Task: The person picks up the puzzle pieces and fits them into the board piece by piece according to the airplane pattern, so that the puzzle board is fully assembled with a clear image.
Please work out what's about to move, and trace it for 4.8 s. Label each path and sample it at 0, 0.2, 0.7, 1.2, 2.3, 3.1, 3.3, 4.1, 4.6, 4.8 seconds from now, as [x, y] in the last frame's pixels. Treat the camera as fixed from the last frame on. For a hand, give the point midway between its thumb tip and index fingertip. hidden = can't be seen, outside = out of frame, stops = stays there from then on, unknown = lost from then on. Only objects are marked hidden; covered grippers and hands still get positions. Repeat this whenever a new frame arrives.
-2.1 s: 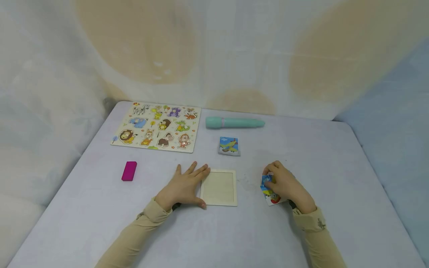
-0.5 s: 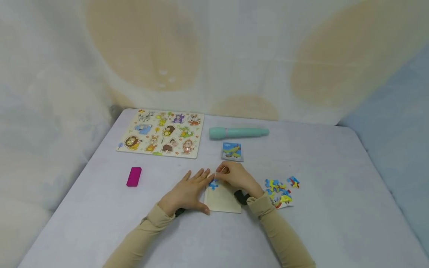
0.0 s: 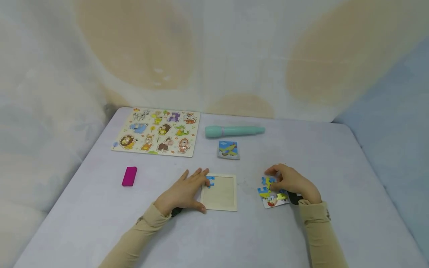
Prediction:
blue cloud edge puzzle piece: hidden hidden [271, 184] [268, 177] [216, 180] stops
airplane tail corner puzzle piece: [289, 179] [289, 179] [289, 179] [289, 179] [289, 179] [289, 179] [290, 177] [253, 167] [227, 182] [227, 181]
yellow fuselage puzzle piece: [267, 182] [269, 182] [259, 188] stops
right hand: [268, 180] [269, 185] [271, 184] [268, 177] [218, 180] [251, 169] [284, 173] [253, 165] [230, 178] [229, 177]

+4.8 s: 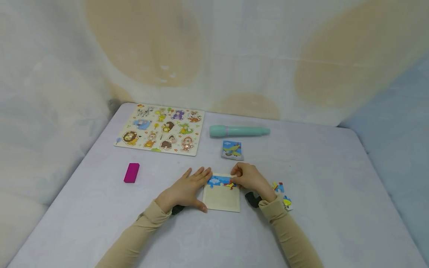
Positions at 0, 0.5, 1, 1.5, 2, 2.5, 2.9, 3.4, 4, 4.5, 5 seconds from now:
yellow fuselage puzzle piece: [263, 191] [263, 191] [264, 189] [237, 190] [221, 193] stops
blue, red and yellow edge puzzle piece: [279, 187] [279, 187] [279, 187] [279, 187] [279, 187] [279, 187] [280, 187] [281, 187] [254, 179] [231, 189] [231, 190]
right hand: [232, 178] [255, 178] [262, 191] [239, 183] [223, 184] [224, 184] [238, 177] [278, 186] [253, 180] [230, 190] [231, 189]

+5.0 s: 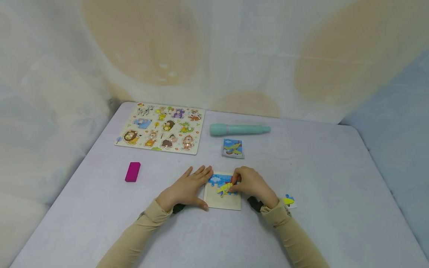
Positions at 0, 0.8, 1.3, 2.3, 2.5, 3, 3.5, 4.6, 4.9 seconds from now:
blue and yellow edge puzzle piece: hidden [269, 195] [266, 185] [213, 188] stops
white and red corner puzzle piece: [272, 205] [272, 205] [272, 205] [272, 205] [272, 205] [272, 205] [272, 205] [260, 186] [258, 183]
airplane engine edge puzzle piece: [278, 200] [278, 200] [278, 200] [278, 200] [278, 200] [278, 200] [278, 200] [266, 186] [266, 186]
right hand: [232, 188] [269, 196] [265, 188] [216, 186] [216, 185] [216, 185] [217, 184] [260, 188] [257, 184]

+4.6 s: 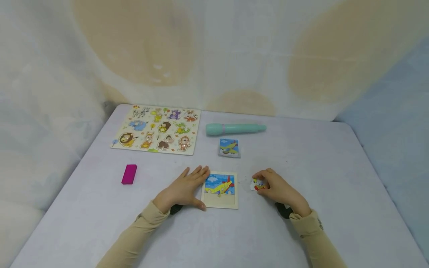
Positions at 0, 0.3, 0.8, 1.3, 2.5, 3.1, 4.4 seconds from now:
white and red corner puzzle piece: [256, 185] [255, 181] [225, 178] [209, 197] stops
airplane engine edge puzzle piece: [263, 184] [262, 184] [262, 185] [261, 185] [261, 185] [261, 185] [229, 188]
right hand: [257, 186] [254, 182] [224, 178] [211, 192] [208, 197] [254, 179] [231, 187]

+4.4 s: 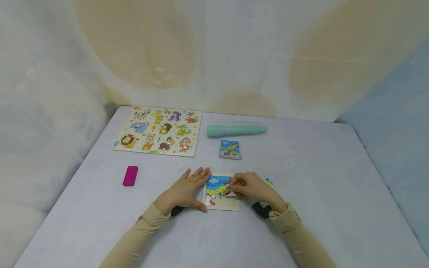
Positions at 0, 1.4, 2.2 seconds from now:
airplane engine edge puzzle piece: [230, 190] [221, 201] [221, 201]
yellow wing corner puzzle piece: [269, 182] [268, 184] [248, 188]
right hand: [232, 189] [269, 182] [251, 185]

